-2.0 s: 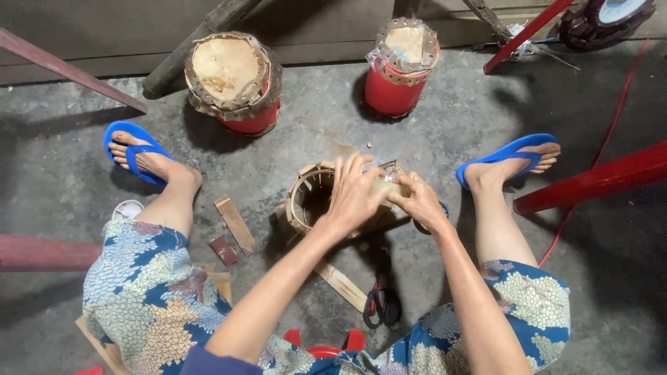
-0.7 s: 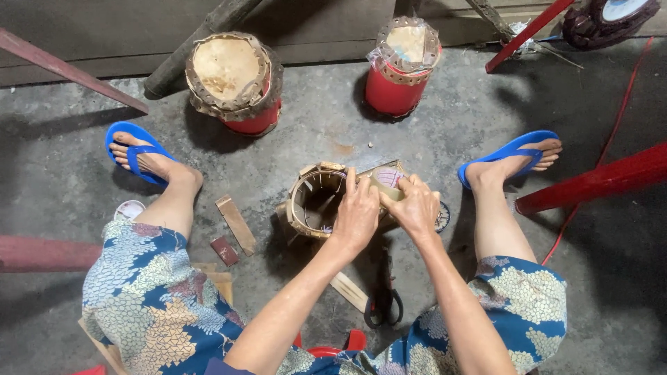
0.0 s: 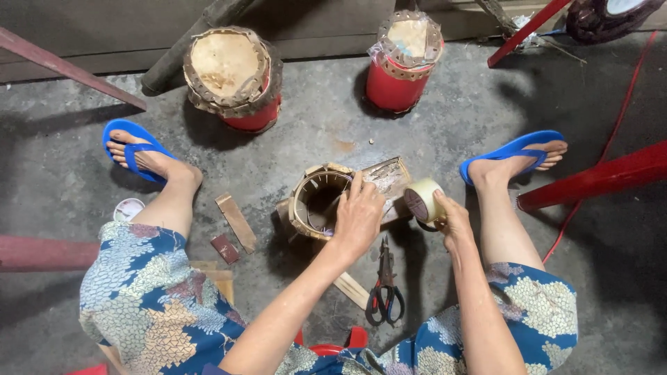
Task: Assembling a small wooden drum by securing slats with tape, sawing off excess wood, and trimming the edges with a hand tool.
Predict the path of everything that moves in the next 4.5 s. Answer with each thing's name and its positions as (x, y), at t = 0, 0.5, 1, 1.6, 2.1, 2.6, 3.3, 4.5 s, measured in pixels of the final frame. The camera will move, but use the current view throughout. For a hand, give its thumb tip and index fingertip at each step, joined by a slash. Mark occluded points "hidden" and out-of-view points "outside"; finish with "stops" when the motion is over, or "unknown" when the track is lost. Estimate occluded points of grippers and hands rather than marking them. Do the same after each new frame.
roll of clear tape: (423, 200) (427, 202) (420, 203) (410, 202) (423, 206) (423, 214) (436, 211) (441, 210)
left hand: (377, 209)/(377, 204) (373, 207)/(375, 206) (377, 190)/(381, 186) (420, 215)/(422, 205) (418, 213)/(424, 206) (421, 224)/(428, 218) (415, 233)/(400, 219) (433, 223)/(414, 222)
right hand: (435, 190)/(436, 201) (438, 191)/(440, 203) (430, 193)/(430, 201) (433, 207)/(423, 221) (439, 216)/(425, 232) (446, 220)/(433, 234) (461, 220)/(442, 234) (460, 226)/(441, 238)

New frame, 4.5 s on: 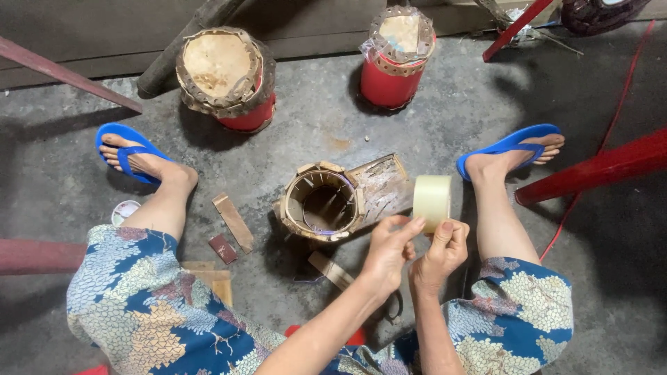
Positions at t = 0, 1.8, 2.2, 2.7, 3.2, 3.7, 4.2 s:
right hand: (451, 218)/(432, 231) (424, 216)/(421, 207) (369, 201)/(381, 176) (363, 195)/(354, 173) (360, 209)/(361, 184) (376, 174)/(365, 157) (374, 175)/(358, 157)

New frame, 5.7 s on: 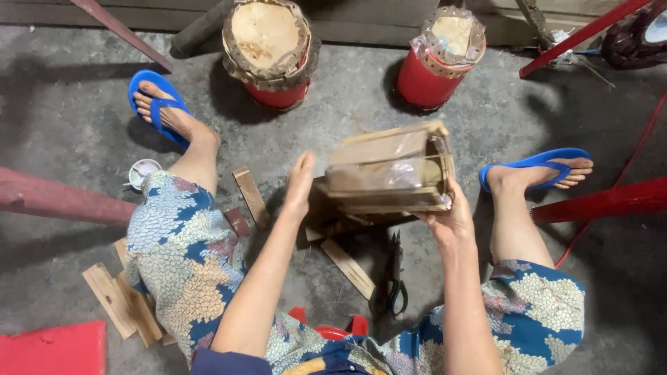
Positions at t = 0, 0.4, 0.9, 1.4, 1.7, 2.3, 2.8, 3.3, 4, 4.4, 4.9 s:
wooden slat drum shell: (389, 170) (416, 163) (403, 161) (371, 179) (371, 179) (365, 180) (358, 181) (324, 182) (338, 176) (352, 179) (360, 178)
brown wooden base block: (344, 220) (344, 220) (344, 220) (344, 220) (344, 220) (344, 220) (354, 218) (331, 214) (290, 198) (279, 194) (279, 194)
left hand: (318, 150)/(312, 156) (317, 158)/(353, 161) (316, 159)/(340, 162) (337, 191)/(326, 170) (346, 209)/(337, 187) (343, 215)/(333, 202) (340, 214)/(333, 200) (305, 219)/(299, 206) (320, 214)/(316, 203) (295, 198)/(294, 181) (399, 159)/(383, 147)
right hand: (452, 171)/(437, 175) (455, 185)/(435, 183) (452, 180)/(433, 176) (433, 176)/(430, 157) (422, 162)/(420, 144) (408, 158)/(408, 141) (426, 198)/(426, 200) (393, 205)/(404, 200) (403, 206)/(395, 201) (405, 207)/(398, 203) (420, 205)/(404, 202)

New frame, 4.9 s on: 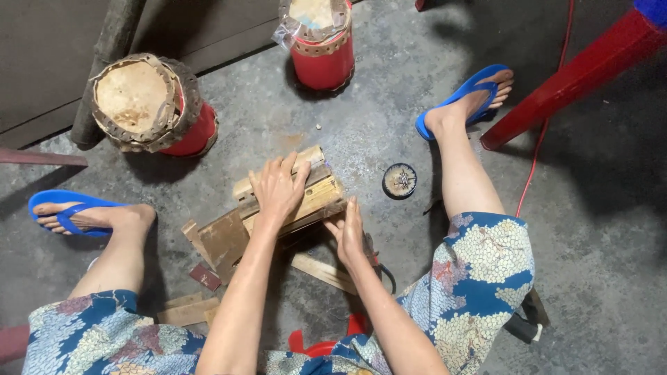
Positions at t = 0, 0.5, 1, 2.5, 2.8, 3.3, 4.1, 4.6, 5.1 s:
wooden slat drum shell: (291, 195) (291, 196) (289, 199) (278, 203) (278, 207) (274, 207) (277, 200) stops
black-handled hand saw: (521, 328) (521, 328) (521, 328) (413, 179) (350, 197) (358, 220) (341, 225) (337, 209) (334, 202)
left hand: (310, 165)/(296, 157) (313, 174)/(295, 151) (303, 174)/(290, 158) (301, 175)/(281, 153) (299, 181)/(282, 166) (299, 180)/(277, 160) (298, 179)/(281, 161) (299, 178)/(283, 161) (301, 178)/(287, 163)
right hand: (356, 196)/(348, 195) (353, 201)/(354, 200) (464, 314)/(475, 298) (403, 274)/(400, 264) (359, 259)/(361, 250) (370, 288)/(375, 271) (366, 300)/(367, 288) (358, 283)/(361, 268) (349, 268)/(353, 260)

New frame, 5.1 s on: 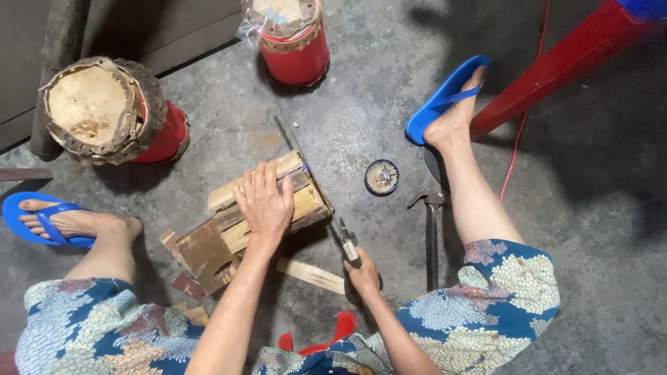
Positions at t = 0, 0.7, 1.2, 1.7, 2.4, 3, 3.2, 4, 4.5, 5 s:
black-handled hand saw: (325, 200) (324, 206) (321, 194) (324, 208) (331, 212) stops
right hand: (344, 266)/(347, 257) (345, 266)/(349, 258) (343, 257)/(346, 250) (345, 272)/(349, 263) (350, 277)/(354, 259) (353, 254)/(350, 256) (366, 248)/(346, 258) (349, 245)/(360, 243) stops

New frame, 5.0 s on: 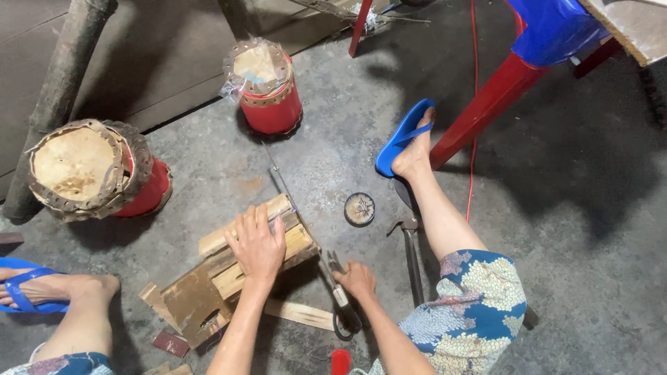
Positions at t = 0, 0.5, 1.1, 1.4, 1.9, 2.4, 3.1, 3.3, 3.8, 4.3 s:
black-handled hand saw: (314, 242) (314, 242) (310, 246) (312, 246) (321, 257) (318, 251) (314, 244) stops
left hand: (280, 219)/(264, 207) (279, 220)/(263, 207) (291, 223)/(268, 201) (291, 223)/(268, 205) (290, 224)/(266, 206) (291, 224)/(273, 208) (296, 227)/(277, 211) stops
right hand: (335, 274)/(346, 275) (343, 265)/(355, 260) (338, 312)/(339, 297) (341, 311)/(338, 292) (343, 317)/(346, 307) (337, 306)/(341, 296) (331, 303)/(335, 293) (328, 305)/(334, 295) (339, 276)/(354, 270) (366, 263)/(374, 257)

